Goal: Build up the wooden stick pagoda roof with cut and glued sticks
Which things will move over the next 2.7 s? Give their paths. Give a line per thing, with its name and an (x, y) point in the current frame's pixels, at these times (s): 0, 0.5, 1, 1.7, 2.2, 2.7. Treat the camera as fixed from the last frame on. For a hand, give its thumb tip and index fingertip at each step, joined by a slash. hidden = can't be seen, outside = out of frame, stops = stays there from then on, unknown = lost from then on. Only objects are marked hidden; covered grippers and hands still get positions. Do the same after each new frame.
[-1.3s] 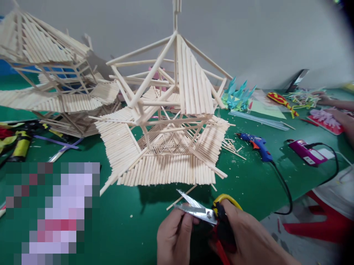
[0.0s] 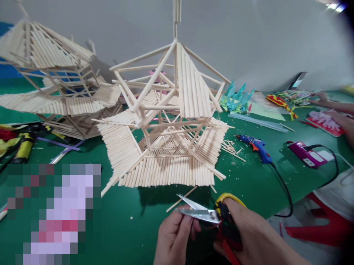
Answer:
red and yellow handled scissors: (218, 217) (221, 223) (221, 224) (219, 222) (223, 218) hidden
left hand: (191, 213)/(198, 233) (192, 219)/(194, 238) (192, 221)/(196, 238) (194, 222)/(205, 221) (190, 216)/(196, 222) (191, 224)/(197, 230)
right hand: (224, 240)/(222, 220) (230, 243)/(225, 227) (230, 242)/(224, 228) (227, 241)/(224, 230) (226, 238)/(228, 223) unknown

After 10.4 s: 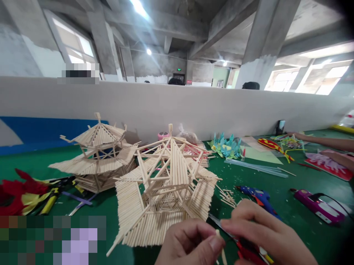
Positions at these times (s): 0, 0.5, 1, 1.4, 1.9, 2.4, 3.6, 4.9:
short wooden stick: hidden (199, 226) (197, 176) (189, 179) (187, 178) (187, 176) (189, 178) (189, 178)
right hand: (233, 256)/(224, 230) (206, 243)/(190, 206) (201, 184)/(196, 167) (194, 190)/(188, 170) (192, 188)/(186, 170) (191, 187)/(185, 168) (194, 188)/(194, 170) (193, 186)/(190, 172)

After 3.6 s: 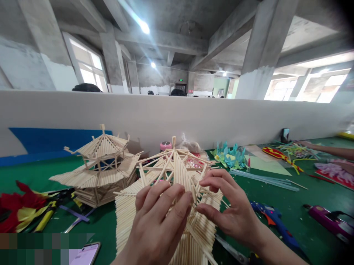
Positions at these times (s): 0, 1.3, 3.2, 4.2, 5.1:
short wooden stick: (195, 197) (195, 197) hidden hidden outside
right hand: (200, 209)/(200, 187) (200, 206)/(196, 190) (269, 244)/(264, 235) (276, 229)/(275, 216) outside/(223, 259)

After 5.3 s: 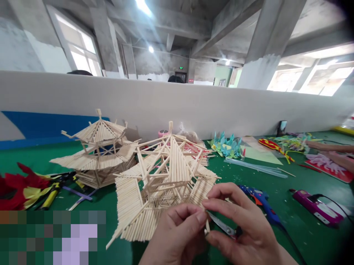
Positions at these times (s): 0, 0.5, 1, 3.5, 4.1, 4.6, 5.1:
short wooden stick: (207, 223) (191, 179) (188, 177) (218, 260) (214, 255) (210, 252) (214, 252)
left hand: (206, 214)/(206, 222) (192, 199)/(193, 194) (188, 189)/(190, 186) (220, 258)/outside (217, 252)/outside (213, 250)/(211, 262) (216, 249)/(215, 264)
right hand: (211, 236)/(204, 207) (197, 188)/(190, 171) (194, 186)/(187, 170) (243, 208)/(239, 202) (225, 193)/(223, 188) (219, 189)/(217, 184) (240, 179)/(237, 179)

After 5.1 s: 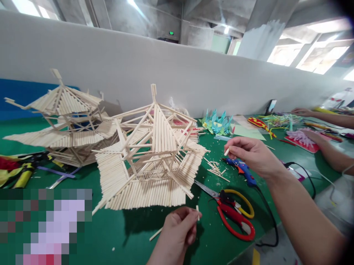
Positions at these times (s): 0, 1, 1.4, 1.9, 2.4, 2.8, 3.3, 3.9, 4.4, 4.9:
short wooden stick: (227, 152) (181, 155) (181, 161) (179, 155) (175, 147) stops
right hand: (227, 149)/(224, 150) (192, 155)/(187, 158) (184, 159)/(179, 163) (186, 169)/(178, 151) (180, 157)/(174, 140) (178, 156)/(170, 139) (179, 157)/(174, 136) (177, 155)/(172, 137) stops

